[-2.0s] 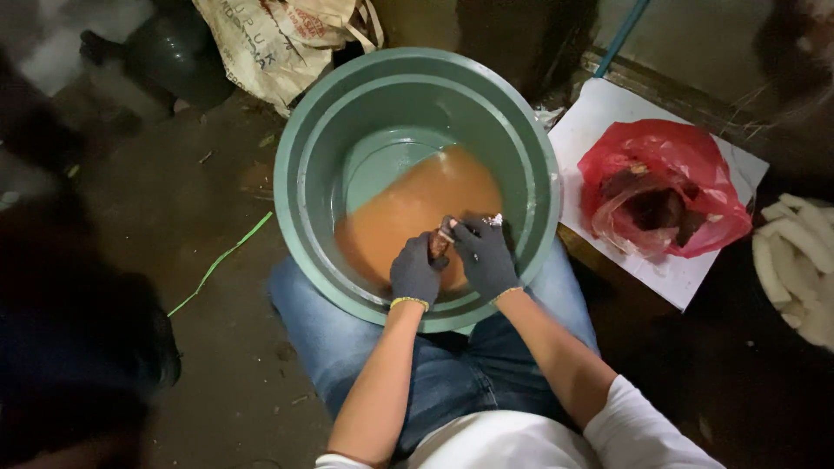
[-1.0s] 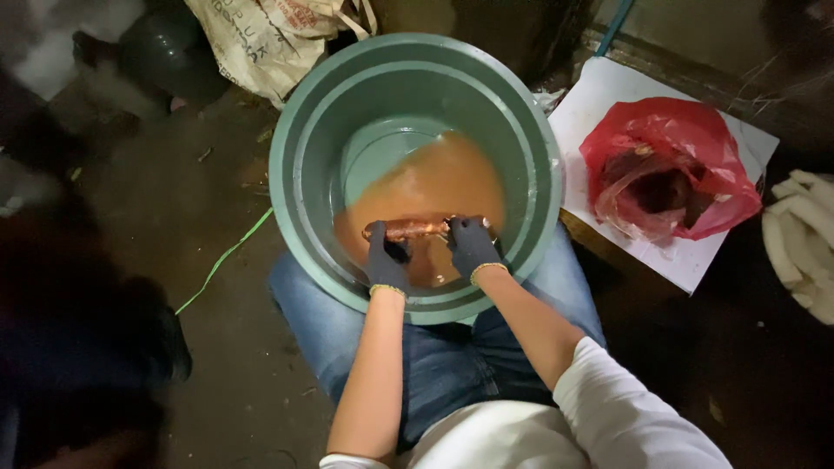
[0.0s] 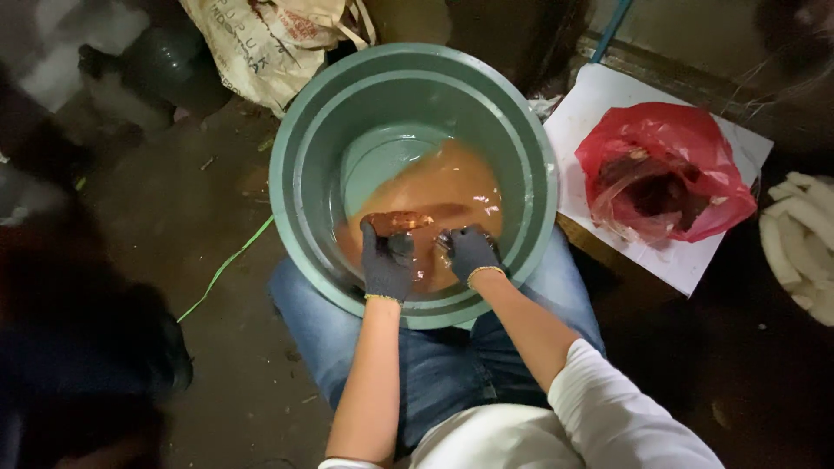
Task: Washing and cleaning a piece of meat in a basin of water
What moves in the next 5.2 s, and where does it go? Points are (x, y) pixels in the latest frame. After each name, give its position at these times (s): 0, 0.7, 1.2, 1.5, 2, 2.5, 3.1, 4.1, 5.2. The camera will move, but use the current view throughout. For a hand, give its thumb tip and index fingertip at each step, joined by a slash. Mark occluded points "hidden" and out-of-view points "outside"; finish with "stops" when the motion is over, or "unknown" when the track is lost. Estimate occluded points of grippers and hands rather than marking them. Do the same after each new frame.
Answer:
reddish-brown tapered root-like piece: (396, 223) (397, 223) (398, 223) (398, 224) (400, 223) (400, 225) (410, 243) (426, 237) (427, 239)
small scrub brush: (446, 242) (447, 234) (449, 237) (447, 238) (448, 238) (448, 240) (462, 221) (459, 224) (454, 234)
left hand: (363, 222)/(381, 225) (361, 221)/(381, 223) (363, 221)/(382, 225) (364, 220)/(383, 221) (364, 221)/(383, 227) (365, 221)/(383, 225) (404, 232)/(397, 249) (439, 239)/(417, 226) (434, 236)/(418, 223)
right hand: (453, 254)/(456, 237) (455, 250)/(454, 230) (454, 251)/(454, 235) (452, 248)/(456, 230) (454, 256)/(457, 238) (457, 255)/(458, 235) (458, 232)/(461, 223) (450, 235)/(456, 226) (448, 238)/(453, 229)

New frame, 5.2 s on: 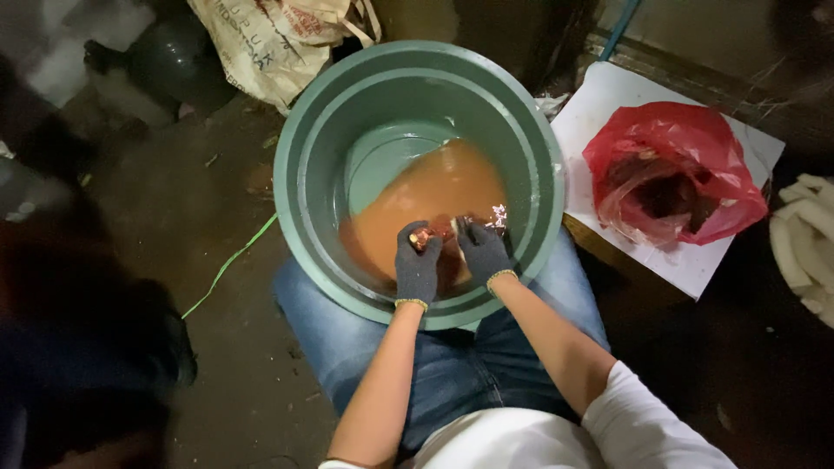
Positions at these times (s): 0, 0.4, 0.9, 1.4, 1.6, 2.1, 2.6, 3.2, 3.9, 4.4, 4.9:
reddish-brown tapered root-like piece: (431, 237) (429, 241) (418, 238) (416, 235) (417, 233) (411, 244) (419, 246) (419, 241) (423, 232) (427, 231) (432, 234)
small scrub brush: (459, 232) (453, 237) (444, 238) (467, 231) (470, 229) (437, 236) (436, 233) (440, 229) (459, 214) stops
left hand: (439, 234)/(422, 221) (443, 239)/(428, 223) (430, 230)/(414, 223) (395, 224)/(394, 232) (395, 222)/(393, 231) (416, 225)/(399, 240) (423, 223)/(408, 242) (418, 220)/(404, 239) (411, 221)/(406, 237) (422, 227)/(409, 226) (444, 235)/(424, 224)
right hand: (452, 236)/(458, 227) (448, 235)/(450, 233) (440, 244)/(445, 227) (464, 230)/(469, 234) (464, 228)/(469, 226) (440, 250)/(447, 236) (435, 250)/(441, 231) (439, 245)/(448, 229) (449, 231)/(458, 213) (452, 229)/(458, 226) (453, 225)/(460, 222)

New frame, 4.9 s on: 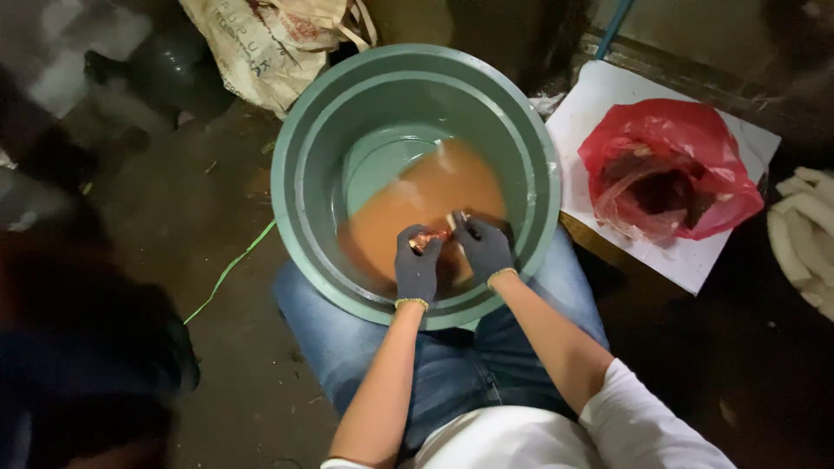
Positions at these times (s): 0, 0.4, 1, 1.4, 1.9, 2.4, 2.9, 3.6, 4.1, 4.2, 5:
reddish-brown tapered root-like piece: (429, 238) (431, 239) (436, 242) (431, 240) (425, 240) (401, 244) (407, 248) (424, 262) (430, 244) (434, 233) (448, 240)
small scrub brush: (455, 223) (448, 232) (449, 234) (447, 234) (448, 231) (448, 247) (446, 254) (465, 233) (467, 231) (465, 235) (471, 229)
left hand: (440, 239)/(421, 229) (447, 243)/(426, 227) (448, 247)/(432, 226) (448, 243)/(427, 230) (443, 237)/(420, 227) (378, 228)/(373, 236) (363, 232)/(374, 244) (385, 237)/(395, 248) (432, 221)/(418, 219) (444, 227)/(435, 226) (444, 249)/(439, 245)
right hand: (448, 229)/(456, 226) (451, 233)/(448, 227) (453, 235)/(453, 228) (446, 236)/(446, 227) (449, 239)/(453, 228) (448, 260)/(449, 246) (449, 261)/(452, 252) (465, 252)/(471, 237) (467, 242)/(474, 238) (465, 244)/(473, 239) (470, 241)/(476, 226)

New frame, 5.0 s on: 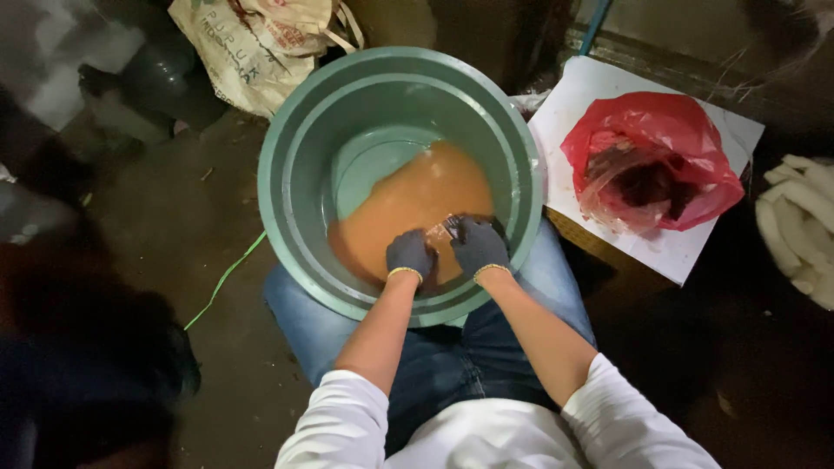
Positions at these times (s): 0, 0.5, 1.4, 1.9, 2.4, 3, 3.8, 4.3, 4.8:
reddish-brown tapered root-like piece: (433, 240) (434, 261) (434, 243) (435, 262) (426, 256) (414, 247) (400, 246) (399, 247) (400, 240)
small scrub brush: (453, 228) (452, 229) (458, 225) (457, 226) (456, 226) (456, 229) (444, 240) (431, 238) (433, 235)
left hand: (429, 249)/(424, 245) (430, 265)/(425, 260) (420, 263)/(415, 245) (421, 265)/(418, 251) (428, 262)/(426, 263) (424, 256)/(404, 244) (415, 247)/(391, 242) (417, 242)/(395, 244) (408, 238)/(391, 233)
right hand: (452, 240)/(459, 225) (451, 240)/(456, 234) (457, 238)/(462, 230) (457, 239)/(464, 233) (455, 241)/(463, 230) (457, 245)/(465, 230) (446, 236)/(451, 232) (426, 250)/(437, 243) (431, 250)/(438, 233)

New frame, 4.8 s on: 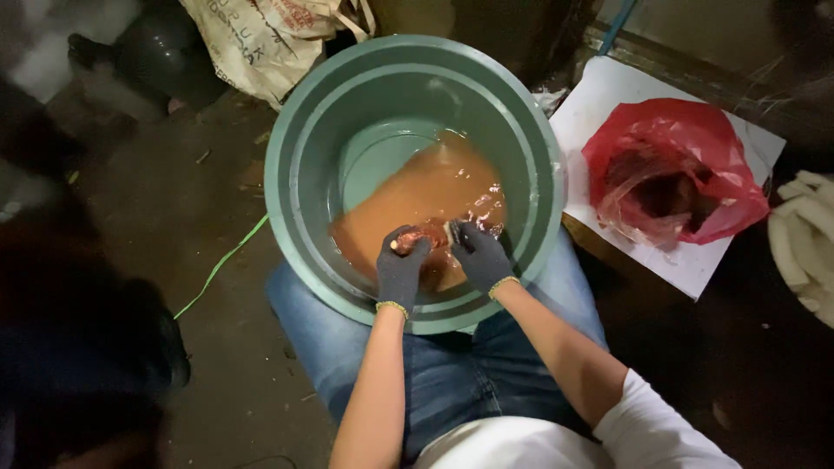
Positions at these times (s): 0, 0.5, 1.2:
right hand: (449, 249)/(457, 232) (439, 253)/(440, 236) (438, 255)/(443, 241)

